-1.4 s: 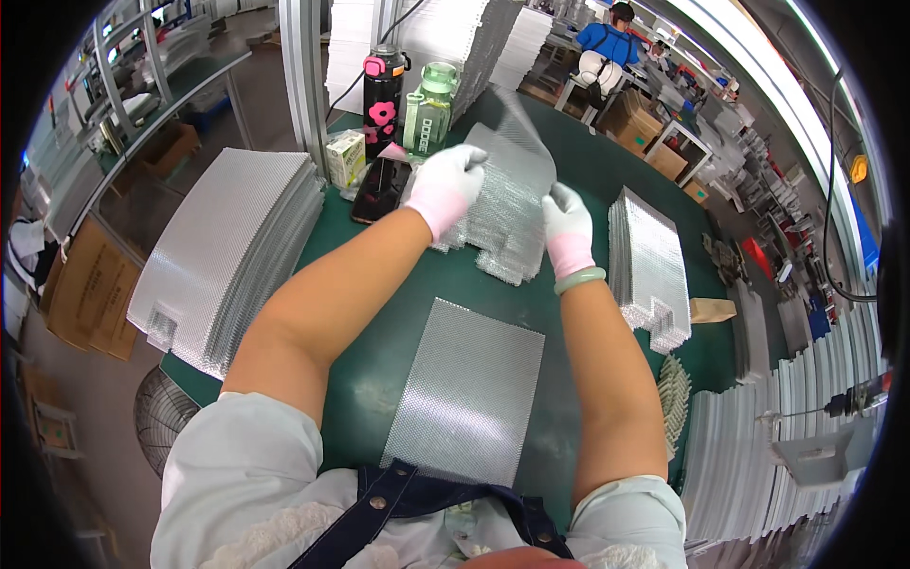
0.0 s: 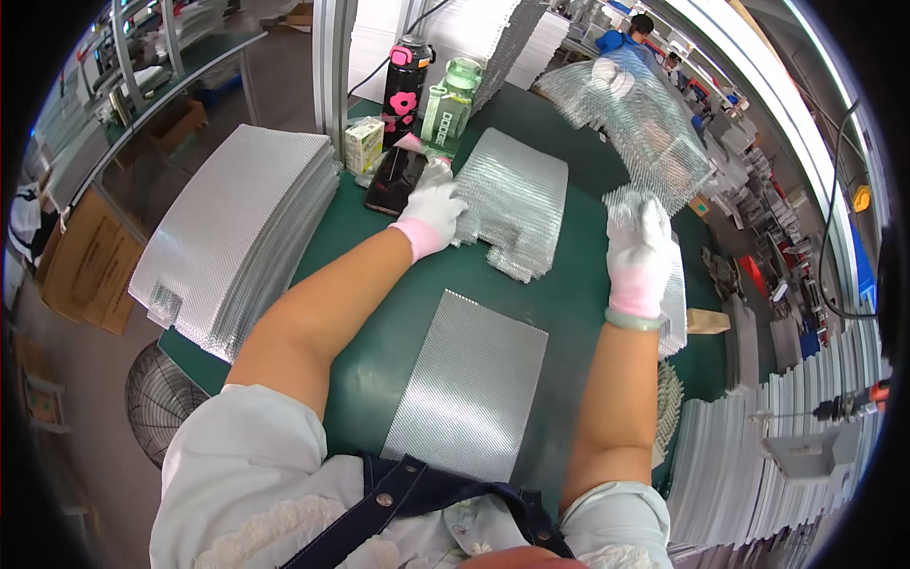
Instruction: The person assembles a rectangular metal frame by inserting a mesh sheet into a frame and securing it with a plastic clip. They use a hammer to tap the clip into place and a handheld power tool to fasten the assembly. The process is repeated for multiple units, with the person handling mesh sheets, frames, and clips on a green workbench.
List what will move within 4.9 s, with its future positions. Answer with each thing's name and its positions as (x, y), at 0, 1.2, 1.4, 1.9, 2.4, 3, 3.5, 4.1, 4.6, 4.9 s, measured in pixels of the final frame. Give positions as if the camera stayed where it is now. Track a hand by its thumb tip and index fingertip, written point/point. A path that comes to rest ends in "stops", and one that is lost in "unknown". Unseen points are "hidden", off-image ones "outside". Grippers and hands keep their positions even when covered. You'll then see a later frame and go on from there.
notched metal mesh sheet: (637, 125) (467, 412) (466, 409) (468, 413) (469, 413) (470, 403) stops
notched metal mesh sheet: (657, 267) (657, 267) (657, 267) (657, 267) (657, 267) (657, 267) (657, 267) (662, 247) (738, 245) (667, 224)
left hand: (452, 207)/(458, 200) (427, 401)/(400, 389) (426, 403)/(401, 389) (429, 400)/(409, 372) (428, 401)/(409, 377) (482, 416)/(495, 373) (478, 422)/(491, 375) (479, 423)/(490, 375) (480, 424)/(490, 377) (469, 430)/(486, 370)
right hand: (646, 210)/(641, 206) (489, 469)/(510, 477) (489, 470)/(510, 477) (486, 469)/(513, 475) (492, 472)/(527, 465) (470, 474)/(497, 437) (638, 289)/(652, 294) (651, 269)/(666, 281) (756, 267)/(765, 281) (706, 349)/(699, 329)

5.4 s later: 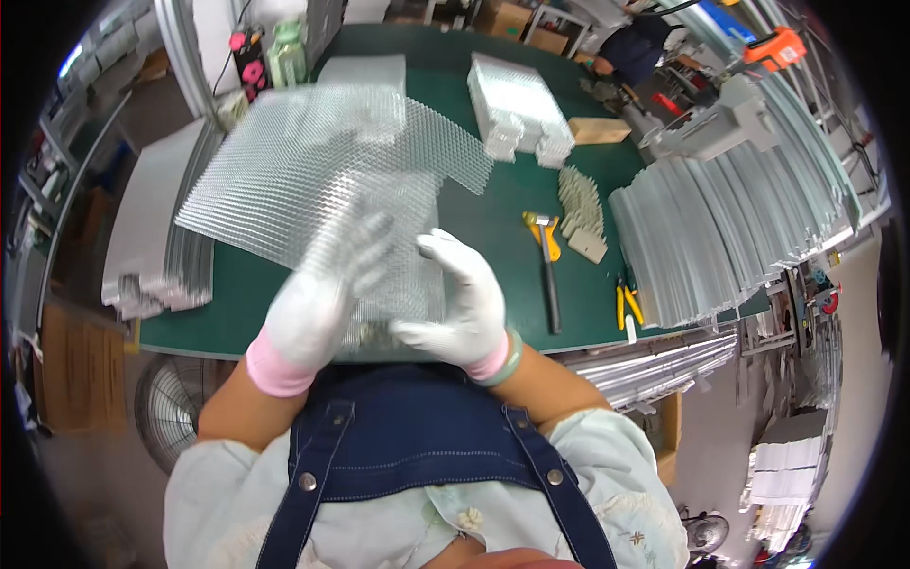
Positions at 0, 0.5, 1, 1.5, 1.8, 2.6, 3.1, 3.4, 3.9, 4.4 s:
notched metal mesh sheet: (327, 168) (392, 246) (382, 256) (383, 259) (383, 261) (375, 264) (393, 250) (391, 263) (379, 282) (374, 294)
gray-green plastic clip: (587, 245) (587, 245) (587, 245) (587, 245) (587, 245) (587, 245) (581, 228) (576, 278) (513, 334) (426, 384)
left hand: (351, 263)/(364, 203) (334, 267)/(304, 243) (355, 291)/(322, 279) (355, 290)/(321, 286) (361, 306)/(326, 293) (374, 350)/(367, 328) (350, 337)/(353, 323) (359, 349)/(359, 342) (350, 342)/(367, 367) (345, 348)/(359, 357)
right hand: (399, 328)/(438, 242) (442, 290)/(471, 253) (427, 310)/(458, 280) (429, 309)/(463, 284) (424, 311)/(454, 290) (397, 360)/(407, 317) (561, 233)/(571, 219) (571, 288)/(585, 278) (512, 319)/(495, 314) (432, 388)/(430, 381)

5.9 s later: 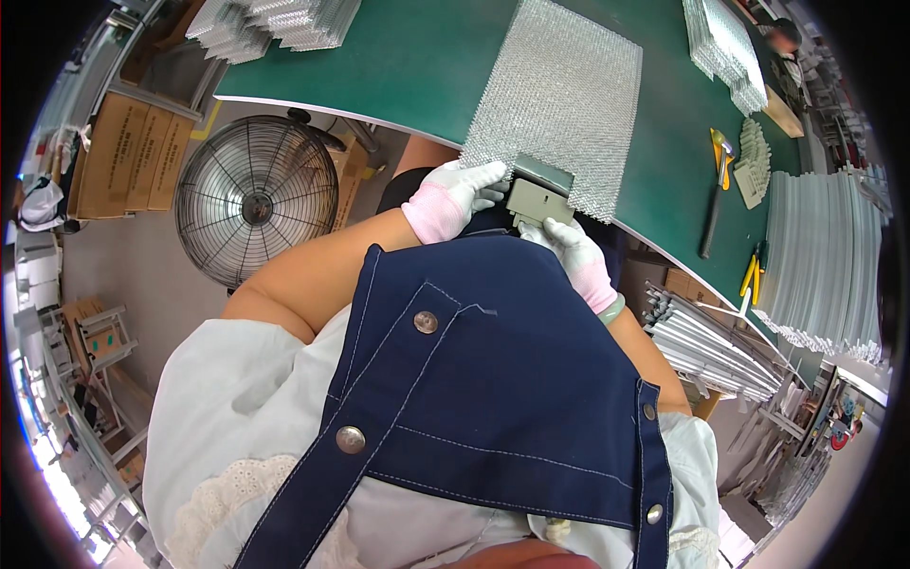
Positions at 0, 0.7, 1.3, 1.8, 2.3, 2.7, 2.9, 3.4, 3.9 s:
notched metal mesh sheet: (559, 105) (574, 101) (574, 101) (574, 101) (574, 101) (574, 101) (584, 98) (576, 106) (574, 129)
gray-green plastic clip: (539, 203) (535, 194) (536, 192) (540, 191) (544, 187) (552, 192) (556, 180) (563, 187) (563, 214)
left hand: (499, 163)/(503, 170) (514, 185)/(521, 194) (511, 184)/(512, 194) (513, 183)/(514, 191) (522, 178)/(519, 193) (567, 134)/(576, 108) (560, 148)/(590, 126) (566, 161)/(591, 134) (574, 184)/(598, 157)
right hand: (548, 221)/(541, 203) (545, 212)/(533, 202) (585, 196)/(561, 193) (588, 198)/(563, 194) (588, 197)/(565, 195) (556, 223)/(529, 228) (544, 190)/(516, 199) (575, 184)/(538, 197) (573, 213)/(546, 221)

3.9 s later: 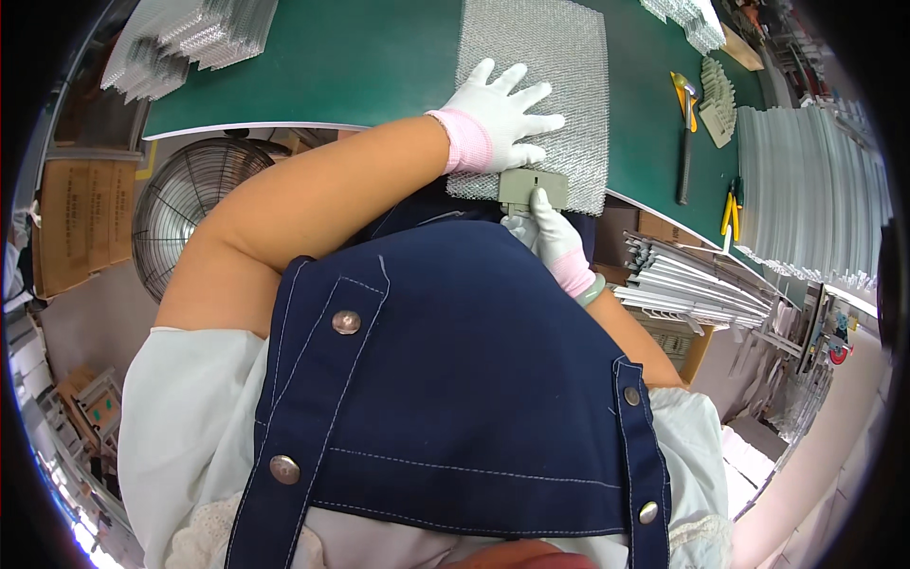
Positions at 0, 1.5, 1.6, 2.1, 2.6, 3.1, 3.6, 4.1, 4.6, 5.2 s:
notched metal mesh sheet: (532, 97) (556, 48) (559, 52) (555, 67) (571, 61) stops
gray-green plastic clip: (533, 189) (552, 145) (554, 143) (547, 144) (580, 138) stops
bendable metal frame strip: hidden hidden hidden hidden hidden (656, 308) (587, 216) (544, 222) (555, 241) (559, 257)
left hand: (537, 151)/(557, 118) (505, 15)/outside (511, 27)/outside (509, 46)/(509, 22) (487, 51)/(496, 10) (551, 49)/(561, 3) outside/(502, 30) (494, 117)/(495, 78) (453, 151)/(412, 176) (438, 177)/(432, 187)
right hand: (541, 182)/(514, 195) (581, 98)/(618, 81) (580, 99)/(617, 80) (568, 98)/(607, 89) (698, 208)/(708, 209) (661, 290)/(653, 291) (719, 291)/(716, 275) (650, 159)/(665, 134) (599, 178)/(611, 172) (579, 221)/(571, 222)

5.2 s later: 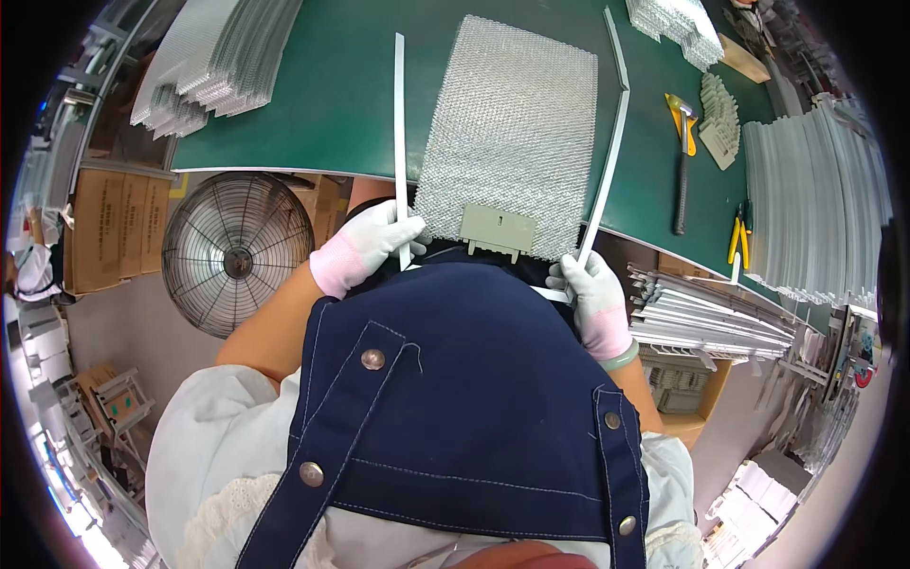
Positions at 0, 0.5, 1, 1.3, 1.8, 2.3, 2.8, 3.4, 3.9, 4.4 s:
notched metal mesh sheet: (512, 134) (512, 134) (508, 153) (502, 168) (499, 176) (498, 187) (500, 188) (498, 187) (494, 178) (489, 171)
gray-green plastic clip: (498, 229) (498, 229) (497, 226) (493, 241) (491, 250) (489, 261) (489, 256) (486, 255) (482, 256) (469, 265)
bendable metal frame strip: (543, 293) (533, 285) (490, 256) (488, 252) (492, 249) (484, 253) (485, 242) (478, 241) (482, 251) (481, 268)
left hand: (422, 217)/(421, 227) (427, 218)/(433, 211) (431, 188)/(436, 180) (432, 193)/(437, 192) (449, 195)/(456, 193) (439, 209)/(450, 204) (447, 204)/(456, 197) (442, 195)/(445, 189) (435, 212)/(453, 212) (428, 207)/(443, 203)
right hand: (567, 256)/(561, 258) (567, 245)/(556, 240) (574, 225)/(567, 213) (573, 219)/(568, 212) (561, 217)/(555, 208) (555, 242)/(539, 239) (545, 234)/(528, 233) (538, 235)/(524, 241) (548, 236)/(538, 243) (570, 231)/(557, 234)

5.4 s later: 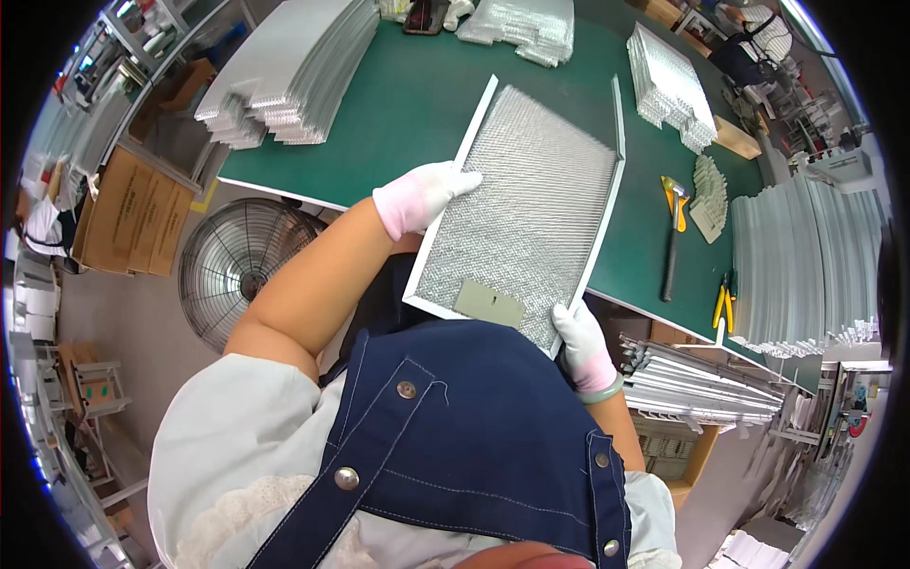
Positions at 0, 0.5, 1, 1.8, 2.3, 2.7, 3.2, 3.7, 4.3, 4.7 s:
notched metal mesh sheet: (523, 216) (537, 195) (547, 173) (566, 140) (582, 174) (550, 254) (525, 294) (526, 285) (518, 293) (514, 295)
gray-green plastic clip: (491, 304) (495, 295) (496, 297) (532, 301) (629, 334) (628, 370) (639, 366) (640, 365) (642, 354) (638, 360)
bendable metal frame strip: (458, 317) (480, 314) (471, 317) (526, 323) (635, 355) (650, 380) (651, 387) (660, 373) stops
left hand: (480, 179)/(491, 185) (497, 161)/(506, 164) (500, 117)/(519, 123) (484, 71)/(506, 66) (472, 154)/(489, 133) (424, 330)/(429, 328) (624, 253)/(624, 226) (611, 260)/(591, 226) (607, 248)/(587, 214) (605, 248)/(580, 227)
right hand: (556, 305)/(543, 290) (567, 298)/(562, 279) (573, 302)/(578, 268) (615, 300)/(618, 254) (691, 293)/(672, 259) (664, 308)/(654, 295) (654, 280)/(662, 268) (652, 271)/(658, 275) (655, 263)/(659, 252) (644, 259)/(636, 248)

